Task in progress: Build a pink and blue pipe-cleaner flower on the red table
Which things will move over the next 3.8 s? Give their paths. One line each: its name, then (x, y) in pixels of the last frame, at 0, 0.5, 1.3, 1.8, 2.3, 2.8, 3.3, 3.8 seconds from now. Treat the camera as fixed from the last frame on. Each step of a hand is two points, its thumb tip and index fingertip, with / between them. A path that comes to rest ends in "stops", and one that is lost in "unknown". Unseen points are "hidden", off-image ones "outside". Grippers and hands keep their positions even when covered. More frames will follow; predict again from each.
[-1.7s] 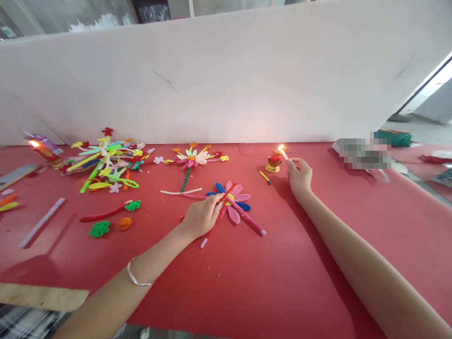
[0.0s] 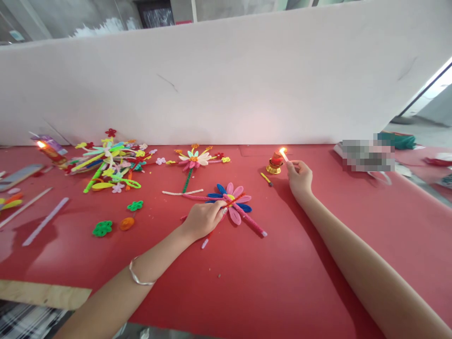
white glue stick: (286, 158) (286, 158) (287, 158) (286, 158) (267, 166) (244, 184) (234, 197) (234, 196)
red pipe cleaner: (227, 205) (226, 205) (226, 204) (225, 202) (223, 202) stops
left hand: (224, 209)/(225, 206) (223, 209)/(225, 207) (220, 208)/(225, 206) (216, 206)/(224, 204) (219, 205)/(224, 203) (222, 198)/(223, 204) (224, 201)/(225, 206) (223, 202)/(226, 206)
right hand: (288, 161)/(287, 166) (288, 162)/(288, 166) (287, 163)/(289, 166) (286, 163)/(289, 166) (271, 173)/(270, 180) (249, 187)/(251, 195) (238, 198)/(241, 203) (237, 198)/(242, 203)

